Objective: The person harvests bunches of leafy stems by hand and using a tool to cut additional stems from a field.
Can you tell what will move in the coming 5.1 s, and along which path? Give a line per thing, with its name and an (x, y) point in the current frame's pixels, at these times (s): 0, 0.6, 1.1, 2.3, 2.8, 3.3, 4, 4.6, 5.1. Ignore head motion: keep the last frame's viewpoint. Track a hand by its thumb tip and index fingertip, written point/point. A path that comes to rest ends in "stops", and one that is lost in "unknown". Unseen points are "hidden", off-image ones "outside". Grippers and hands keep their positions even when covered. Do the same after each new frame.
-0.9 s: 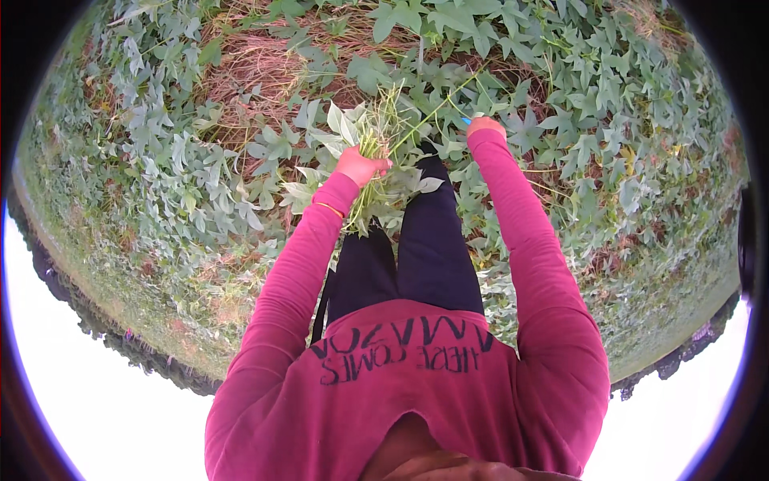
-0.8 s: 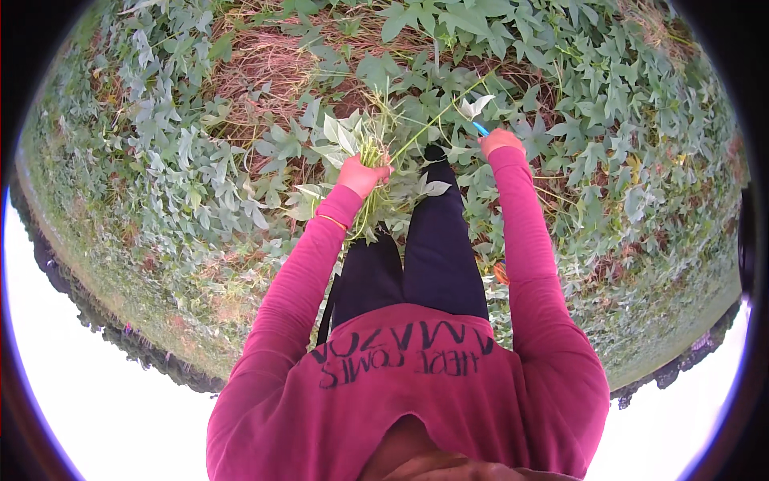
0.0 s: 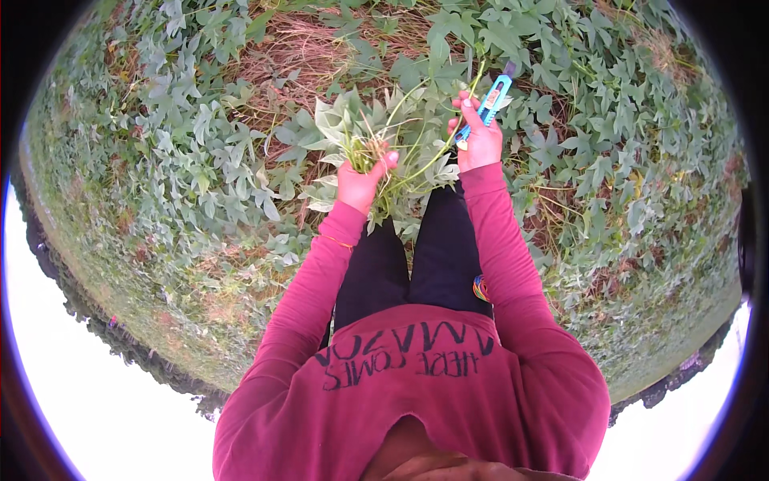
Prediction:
bunch of leafy green stems: (368, 152) (279, 147) (362, 130) (422, 150) (360, 111) (351, 100) (357, 143) (356, 123) (433, 135)
blue utility knife: (490, 103) (350, 120) (390, 70) (479, 82) (434, 70) (426, 73) (373, 100) (434, 49) (534, 148)
left hand: (392, 157)/(384, 145) (285, 150)/(275, 134) (370, 111)/(366, 107) (455, 170)/(440, 160) (358, 97)/(355, 93) (383, 124)/(374, 102) (391, 155)/(387, 146) (387, 138)/(383, 124) (452, 116)/(448, 113)
right hand: (467, 104)/(464, 97) (340, 128)/(326, 110) (413, 76)/(405, 62) (468, 94)/(457, 95) (442, 99)/(422, 105) (418, 72)/(404, 79) (366, 125)/(367, 116) (450, 55)/(444, 41) (537, 156)/(537, 148)

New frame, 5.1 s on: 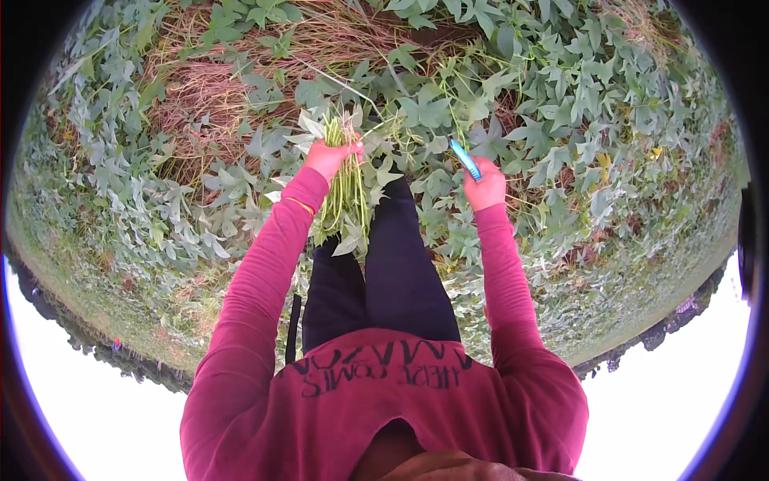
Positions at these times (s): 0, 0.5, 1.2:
bunch of leafy green stems: (342, 168) (357, 152) (410, 147)
blue utility knife: (464, 159) (370, 86) (434, 160)
left hand: (360, 144)/(357, 137) (378, 127)/(374, 123) (447, 135)/(437, 131)
right hand: (468, 168)/(469, 158) (405, 88)/(397, 69) (437, 171)/(438, 162)

